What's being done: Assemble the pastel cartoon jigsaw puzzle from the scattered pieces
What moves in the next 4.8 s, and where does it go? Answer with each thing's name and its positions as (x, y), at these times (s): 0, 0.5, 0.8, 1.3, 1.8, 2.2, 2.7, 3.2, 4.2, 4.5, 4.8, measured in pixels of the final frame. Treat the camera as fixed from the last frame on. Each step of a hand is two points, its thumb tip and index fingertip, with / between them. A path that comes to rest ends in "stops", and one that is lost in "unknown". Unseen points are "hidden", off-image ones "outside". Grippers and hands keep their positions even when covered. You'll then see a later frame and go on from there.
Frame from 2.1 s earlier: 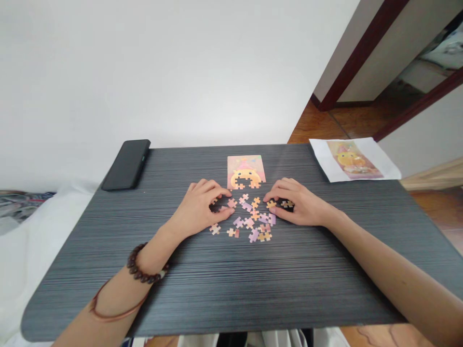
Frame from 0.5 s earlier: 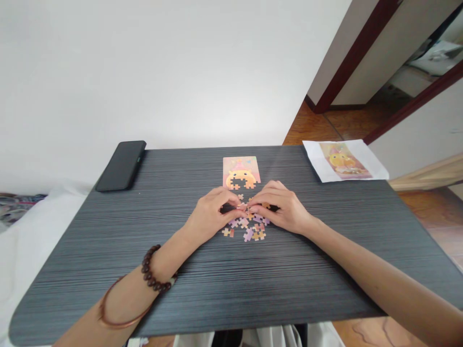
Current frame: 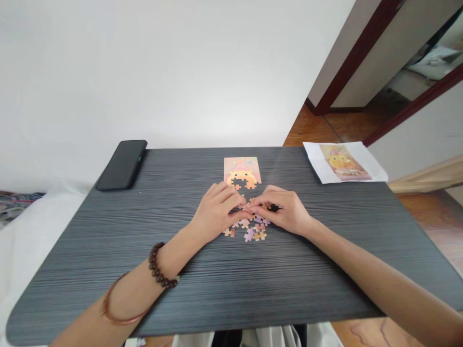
pink edge puzzle piece: (246, 207) (260, 187) stops
pale yellow puzzle piece: hidden hidden hidden hidden hidden hidden hidden hidden hidden (212, 198) (223, 199)
left hand: (254, 216)/(242, 208) (246, 202)/(244, 201) (250, 196)/(253, 187) (251, 193)/(255, 184) (252, 194)/(255, 185) (252, 193)/(255, 184) (242, 184)/(253, 180) (229, 173)/(238, 165) (204, 195)/(201, 186) (205, 201)/(207, 198) (219, 211)/(222, 203)
right hand: (253, 207)/(252, 208) (262, 189)/(260, 187) (263, 184)/(261, 184) (264, 184)/(261, 185) (261, 188)/(258, 187) (260, 189)/(256, 190) (262, 188)/(258, 187) (264, 187)/(259, 182) (268, 185)/(265, 186) (274, 202)/(267, 202) (267, 204)/(261, 203)

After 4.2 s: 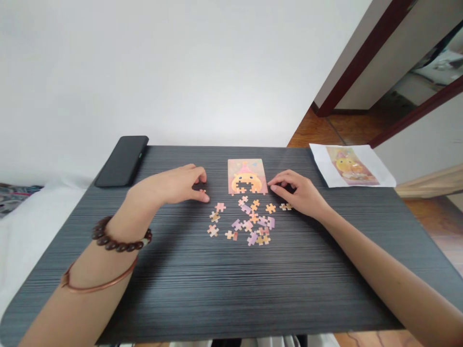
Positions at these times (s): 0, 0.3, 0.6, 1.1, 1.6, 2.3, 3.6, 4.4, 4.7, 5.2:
partly assembled pastel jigsaw puzzle: (247, 174) (247, 174) (247, 174) (247, 174) (247, 174) (248, 174) (260, 179) stops
yellow-orange puzzle piece: (271, 208) (271, 208) (265, 207) (263, 206) (263, 208) (263, 208) (263, 195) stops
pale yellow puzzle piece: hidden (214, 198) (225, 200) hidden hidden hidden hidden hidden hidden hidden
left hand: (206, 195)/(203, 186) (207, 201)/(209, 198) (221, 212)/(225, 204) (242, 201)/(246, 204) (250, 206)/(248, 208) (230, 184)/(236, 167) (247, 198)/(253, 189) (248, 198)/(254, 190) (248, 199)/(254, 190) (251, 199)/(253, 185)
right hand: (273, 187)/(269, 188) (279, 204)/(271, 205) (271, 207)/(265, 205) (272, 204)/(263, 205) (272, 205)/(262, 203) (267, 211)/(262, 203) (269, 195)/(264, 195) (267, 199)/(263, 197) (269, 198)/(262, 199) (269, 197)/(260, 193)

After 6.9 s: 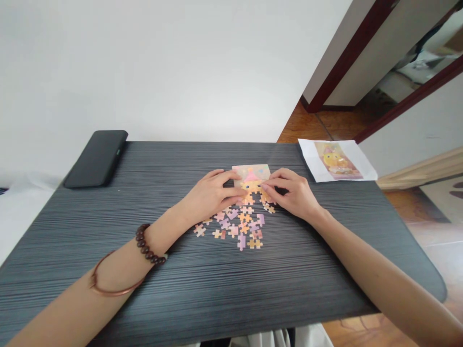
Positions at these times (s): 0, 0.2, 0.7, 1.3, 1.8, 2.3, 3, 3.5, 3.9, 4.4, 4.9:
left hand: (240, 198)/(245, 195) (242, 199)/(243, 197) (236, 193)/(236, 193) (232, 190)/(238, 188) (229, 194)/(230, 171) (231, 191)/(231, 175) (230, 218)/(228, 209) (230, 212)/(222, 208) (230, 211)/(222, 206) (232, 210)/(222, 206) (232, 222)/(232, 211)
right hand: (263, 187)/(260, 190) (263, 191)/(258, 191) (261, 196)/(251, 191) (263, 194)/(253, 191) (261, 193)/(250, 188) (261, 188)/(249, 181) (255, 218)/(248, 215) (254, 218)/(248, 212) (255, 215)/(256, 215) (256, 205)/(256, 207) (269, 195)/(264, 196)

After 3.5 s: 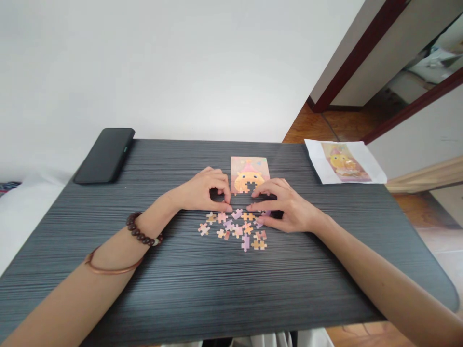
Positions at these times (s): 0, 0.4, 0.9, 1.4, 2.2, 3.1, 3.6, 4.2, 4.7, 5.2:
partly assembled pastel jigsaw puzzle: (250, 173) (250, 173) (250, 173) (250, 173) (250, 173) (250, 173) (250, 173) (240, 167) stops
purple puzzle piece: (237, 214) (237, 214) (237, 214) (237, 213) (237, 212) (241, 206) stops
bunch of loose pastel puzzle pieces: (244, 226) (245, 227) (246, 227) (246, 227) (249, 227) (248, 229) (248, 226) (243, 222) (242, 223) (242, 212)
left hand: (234, 211)/(227, 207) (234, 210)/(226, 205) (236, 209)/(226, 205) (236, 221)/(236, 210) (237, 228)/(238, 218) (238, 219)/(240, 211) (237, 218)/(235, 212) (230, 183)/(231, 183) (229, 224)/(234, 207) (234, 213)/(233, 215)
right hand: (259, 218)/(252, 212) (260, 216)/(260, 215) (261, 206)/(261, 207) (274, 196)/(269, 196) (262, 221)/(259, 212) (264, 231)/(265, 222) (256, 244)/(257, 222) (262, 195)/(251, 185) (257, 232)/(248, 210) (258, 215)/(254, 214)

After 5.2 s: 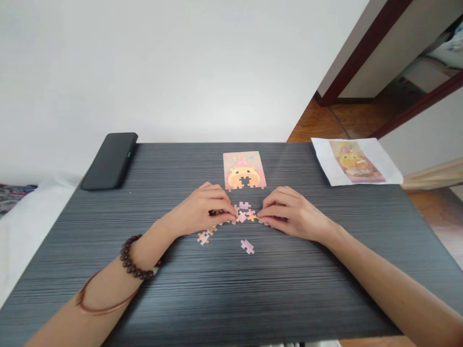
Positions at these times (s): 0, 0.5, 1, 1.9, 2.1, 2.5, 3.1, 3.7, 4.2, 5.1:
purple puzzle piece: (245, 205) (245, 205) (248, 205) (254, 206) stops
left hand: (238, 218)/(237, 219) (226, 227)/(229, 216) (231, 217)/(230, 214) (224, 208)/(230, 201) (225, 209)/(231, 202) (230, 210)/(232, 205) (230, 209)/(233, 202) (225, 200)/(227, 198) (218, 202)/(221, 204) (225, 207)/(228, 205)
right hand: (263, 220)/(259, 218) (259, 223)/(248, 216) (261, 215)/(252, 209) (260, 210)/(254, 209) (259, 211)/(257, 210) (258, 210)/(255, 205) (262, 206)/(254, 205) (261, 207)/(253, 206) (262, 207)/(254, 206) (268, 197)/(262, 198)

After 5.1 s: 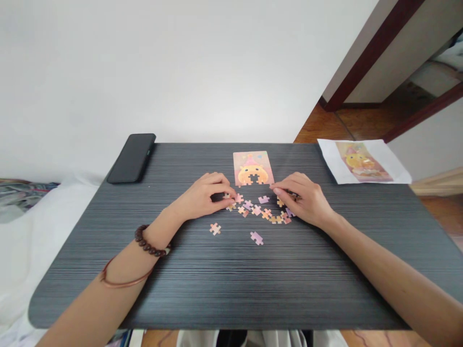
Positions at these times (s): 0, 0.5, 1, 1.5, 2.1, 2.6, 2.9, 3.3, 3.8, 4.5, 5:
purple puzzle piece: (264, 200) (264, 200) (264, 200) (264, 200) (256, 200) stops
bunch of loose pastel puzzle pieces: (256, 210) (265, 212) (268, 211) (263, 207) (259, 209) (253, 210) stops
left hand: (235, 201)/(238, 200) (246, 217)/(256, 215) (253, 231)/(267, 223) (253, 224)/(262, 217) (251, 220)/(260, 212) (237, 192)/(240, 192) (234, 191)/(237, 192) (238, 197)/(240, 199) (237, 198)/(240, 198) (237, 209)/(244, 206) (233, 205)/(240, 206)
right hand: (276, 192)/(270, 193) (279, 215)/(276, 204) (276, 215)/(274, 207) (275, 204)/(273, 201) (272, 202)/(271, 198) (279, 192)/(271, 189) (293, 188)/(285, 190) (284, 199)/(279, 198) (295, 200)/(279, 195) (282, 202)/(277, 199) (281, 201)/(284, 202)

